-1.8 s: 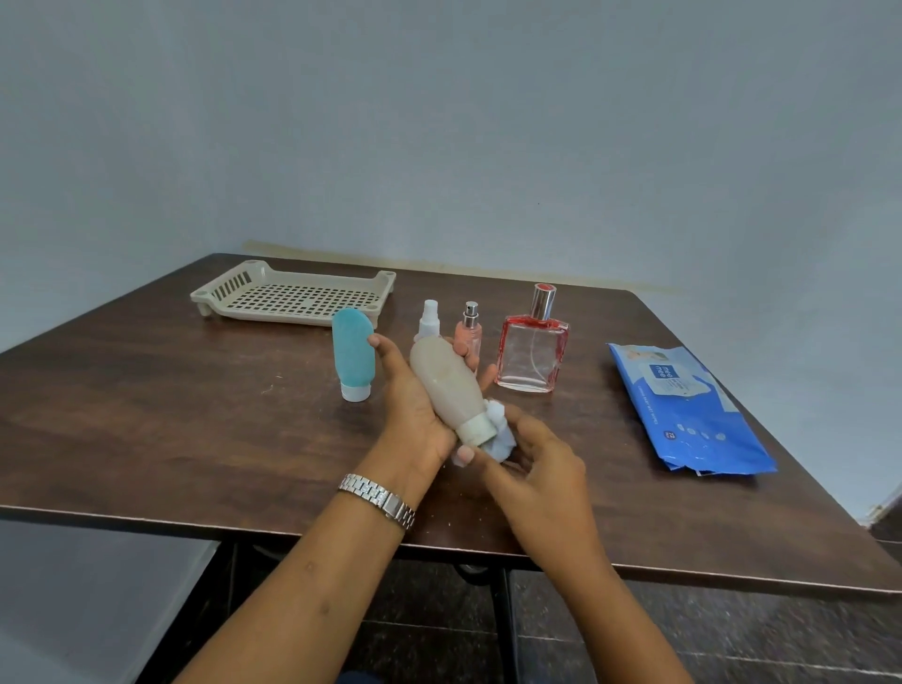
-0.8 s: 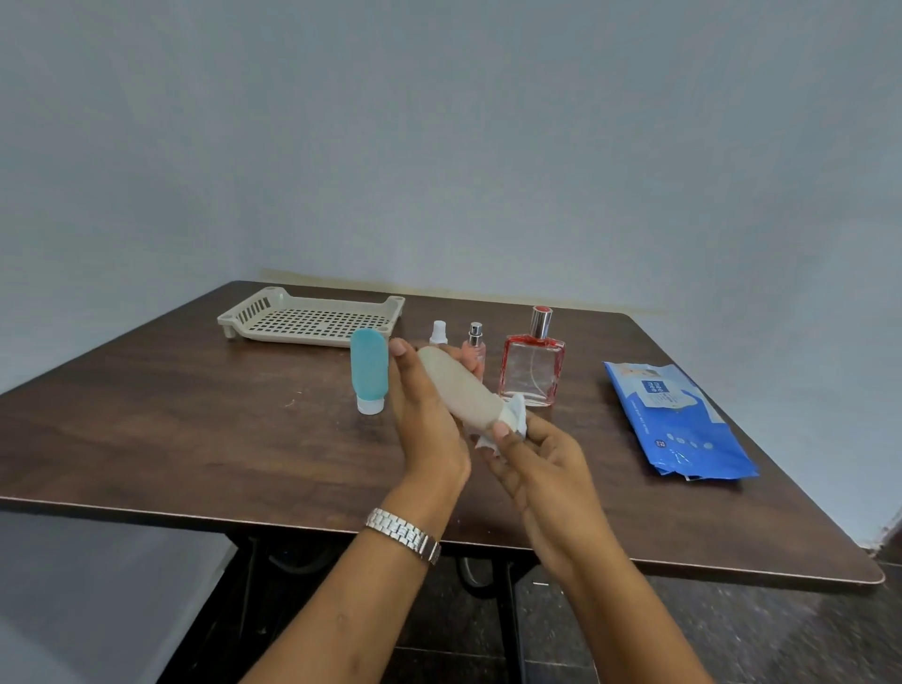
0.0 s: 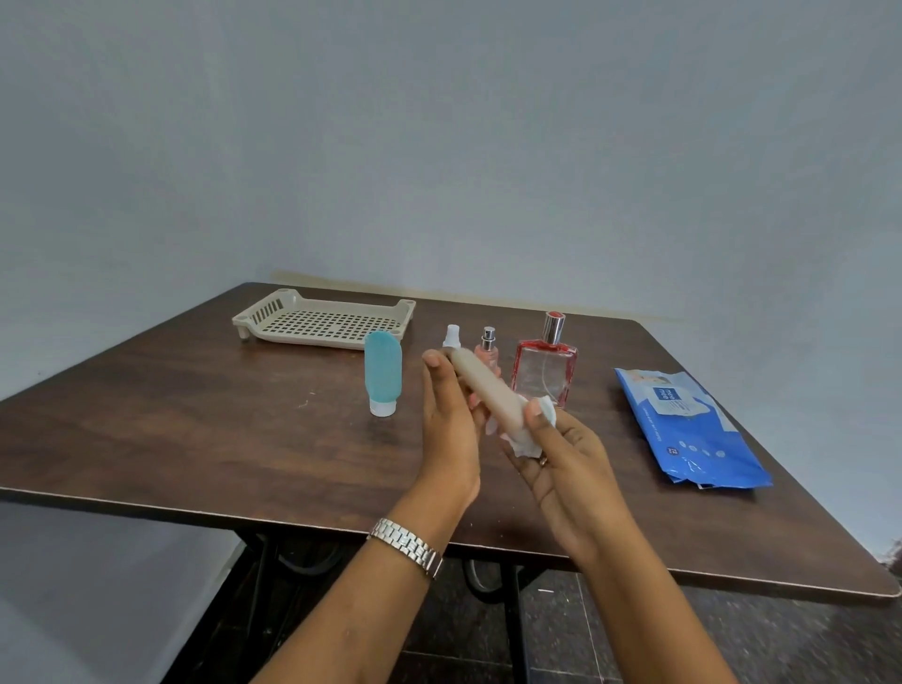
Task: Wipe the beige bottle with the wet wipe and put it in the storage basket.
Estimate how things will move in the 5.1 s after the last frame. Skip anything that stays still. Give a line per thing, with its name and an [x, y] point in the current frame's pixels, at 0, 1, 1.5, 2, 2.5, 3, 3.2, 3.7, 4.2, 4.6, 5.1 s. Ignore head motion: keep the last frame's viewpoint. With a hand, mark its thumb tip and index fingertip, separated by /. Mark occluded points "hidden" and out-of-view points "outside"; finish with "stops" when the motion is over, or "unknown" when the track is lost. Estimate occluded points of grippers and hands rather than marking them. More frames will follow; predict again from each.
beige squeeze bottle: [492, 394] [517, 390] [517, 404] [503, 362] [498, 357] [491, 362] [493, 374] [494, 355] [526, 378] [509, 364] [492, 366]
white wet wipe: [536, 426] [527, 389] [528, 362] [467, 393] [456, 357] [458, 382] [519, 336] [514, 356] [532, 328] [496, 386] [478, 394]
left hand: [455, 350]/[480, 349] [534, 442]/[511, 363] [514, 441]/[499, 377] [481, 407]/[473, 362] [482, 392]/[450, 309] [475, 401]/[464, 324] [482, 404]/[473, 322] [504, 376]/[503, 347] [501, 382]/[533, 407] [486, 386]/[524, 399] [463, 388]/[508, 406]
right hand: [531, 399]/[501, 398] [535, 399]/[527, 351] [533, 357]/[511, 355] [487, 406]/[453, 359] [463, 401]/[440, 387] [477, 374]/[455, 363] [525, 333]/[512, 336] [516, 367]/[514, 339] [557, 352]/[529, 314] [528, 406]/[502, 368] [503, 431]/[478, 383]

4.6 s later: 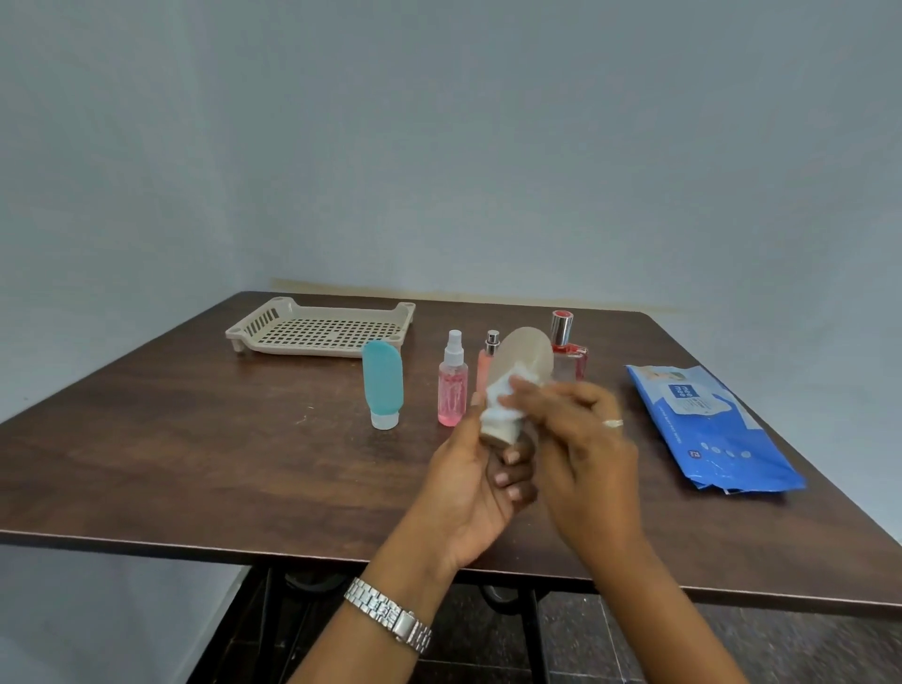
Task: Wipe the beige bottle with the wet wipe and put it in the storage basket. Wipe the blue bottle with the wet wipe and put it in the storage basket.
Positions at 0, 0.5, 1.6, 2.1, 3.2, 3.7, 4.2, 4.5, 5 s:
beige squeeze bottle: [517, 372] [498, 374] [472, 375] [408, 372] [306, 372] stops
blue squeeze bottle: [383, 382] [383, 382] [383, 382] [383, 382] [383, 382] [383, 382] [383, 382] [388, 380] [506, 405]
white wet wipe: [505, 398] [485, 408] [523, 402] [514, 410] [409, 405] [409, 413] [428, 418] [453, 426] [552, 413]
left hand: [493, 398]/[534, 409] [468, 398]/[518, 416] [504, 407]/[500, 375] [429, 398]/[435, 378] [312, 388]/[313, 363] [306, 395]/[306, 343] [382, 423]/[365, 376] [408, 425]/[373, 383] [530, 450]/[504, 403]
right hand: [540, 418]/[510, 379] [514, 446]/[484, 397] [505, 414]/[504, 383] [516, 413]/[505, 399] [413, 391]/[403, 383] [410, 399]/[401, 391] [437, 392]/[421, 395] [466, 399]/[446, 403] [576, 403]/[554, 390]

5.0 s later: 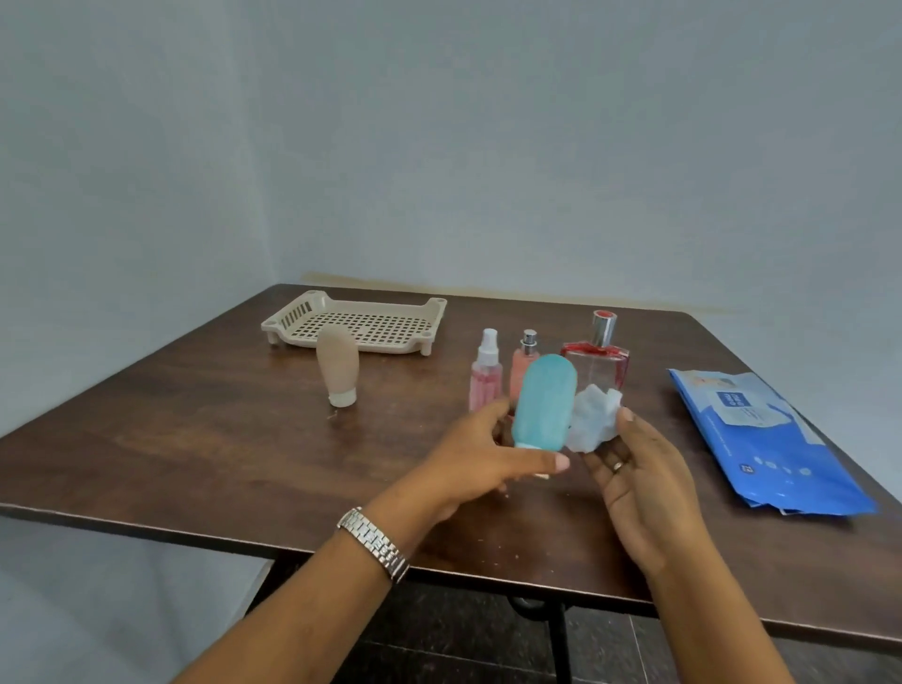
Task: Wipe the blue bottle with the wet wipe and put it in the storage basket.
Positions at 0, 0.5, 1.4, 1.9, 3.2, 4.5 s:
blue squeeze bottle: [543, 409] [591, 435] [572, 445] [563, 454] [555, 435] [545, 431]
white wet wipe: [592, 419] [690, 426] [560, 424] [561, 406] [558, 411] [575, 403]
left hand: [568, 458]/[540, 407] [630, 489]/[595, 436] [589, 479]/[576, 433] [596, 497]/[582, 438] [580, 473]/[565, 414] [517, 409]/[550, 419]
right hand: [619, 410]/[594, 395] [718, 429]/[705, 402] [575, 465]/[539, 440] [571, 460]/[543, 421] [570, 462]/[552, 416] [578, 417]/[565, 369]

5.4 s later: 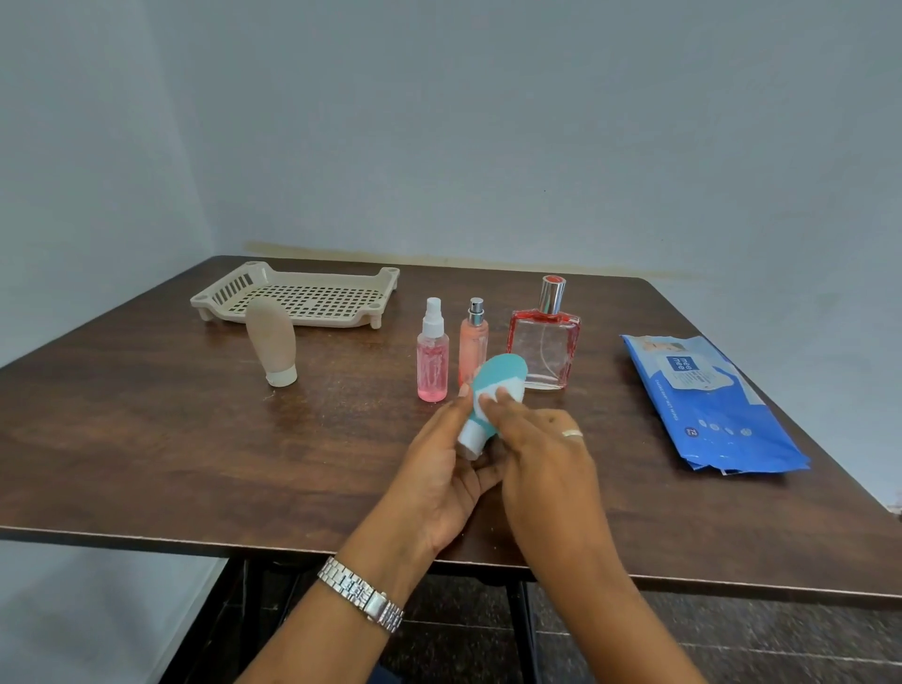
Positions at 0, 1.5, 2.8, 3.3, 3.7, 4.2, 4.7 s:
blue squeeze bottle: [492, 398] [436, 382] [463, 376] [463, 374] [441, 376] [450, 414] [439, 423]
white wet wipe: [499, 396] [477, 414] [522, 406] [526, 406] [564, 398] [485, 406] [429, 378]
left hand: [477, 391]/[506, 392] [460, 396]/[472, 373] [487, 401]/[470, 358] [486, 398]/[464, 356] [466, 387]/[428, 347] [422, 374]/[473, 375] [405, 370]/[476, 354]
right hand: [502, 436]/[478, 395] [472, 426]/[474, 392] [500, 399]/[507, 375] [506, 402]/[501, 385] [643, 366]/[562, 366] [482, 404]/[470, 378] [435, 382]/[424, 334]

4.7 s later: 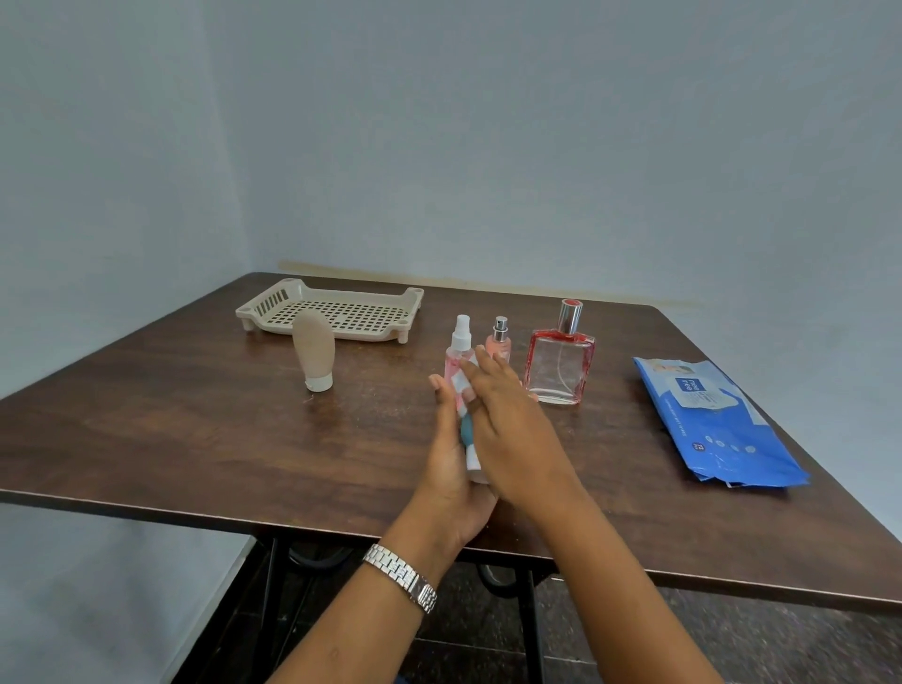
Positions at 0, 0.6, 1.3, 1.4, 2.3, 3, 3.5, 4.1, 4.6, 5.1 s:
blue squeeze bottle: [468, 426] [488, 407] [483, 410] [487, 411] [494, 423] [486, 406] [468, 407] [464, 415] [460, 423] [456, 415]
white wet wipe: [461, 385] [482, 428] [487, 436] [487, 437] [498, 383] [468, 414] [466, 426] [503, 439] [498, 440] [502, 429]
left hand: [441, 376]/[502, 366] [431, 385]/[494, 388] [448, 381]/[501, 397] [466, 381]/[510, 398] [479, 392]/[506, 398] [407, 383]/[500, 389] [442, 389]/[494, 406] [468, 402]/[418, 377] [460, 403]/[415, 389] [461, 400]/[417, 381]
right hand: [466, 388]/[457, 346] [479, 450]/[441, 418] [487, 471]/[456, 429] [501, 463]/[469, 413] [506, 391]/[497, 376] [467, 443]/[450, 434] [478, 446]/[462, 422] [483, 443]/[488, 422] [483, 451]/[482, 416] [494, 433]/[504, 440]

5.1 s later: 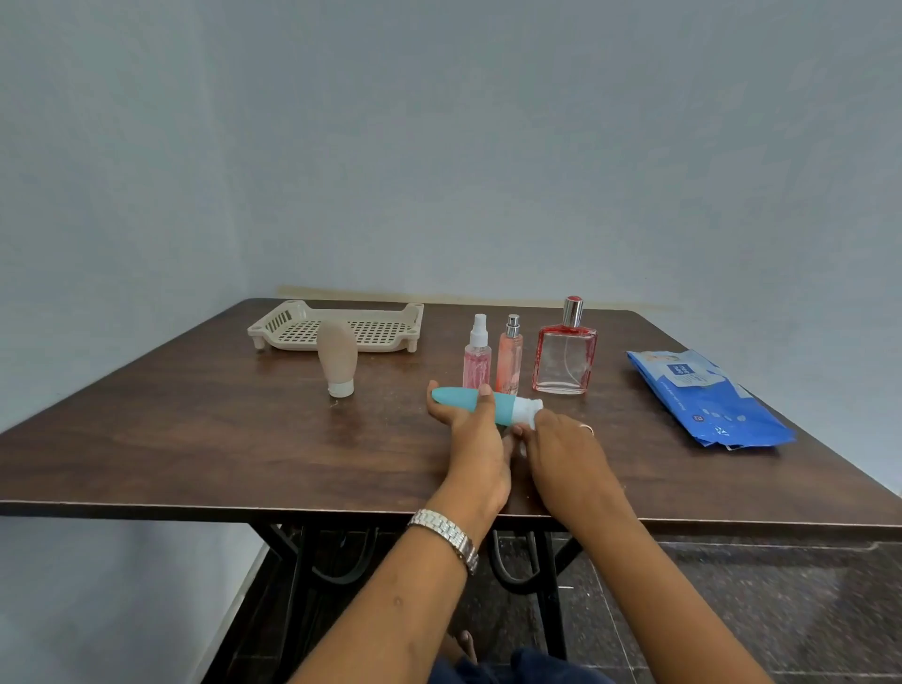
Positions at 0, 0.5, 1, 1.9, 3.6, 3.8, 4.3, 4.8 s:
blue squeeze bottle: [482, 405] [471, 407] [476, 400] [471, 399] [493, 371] [504, 361] [520, 359] [540, 367]
white wet wipe: [527, 413] [516, 394] [490, 390] [470, 374] hidden hidden hidden hidden
left hand: [487, 389]/[442, 377] [475, 385]/[474, 372] [466, 358]/[498, 377] [449, 345]/[497, 366] [509, 328]/[505, 337] [527, 321]/[513, 330] [543, 330]/[527, 348] [576, 337]/[543, 341]
right hand: [521, 416]/[529, 424] [516, 381]/[516, 369] [503, 400]/[489, 373] [483, 380]/[468, 362] [506, 326]/[474, 364] [526, 319]/[489, 365] [542, 330]/[548, 401] [567, 342]/[557, 365]

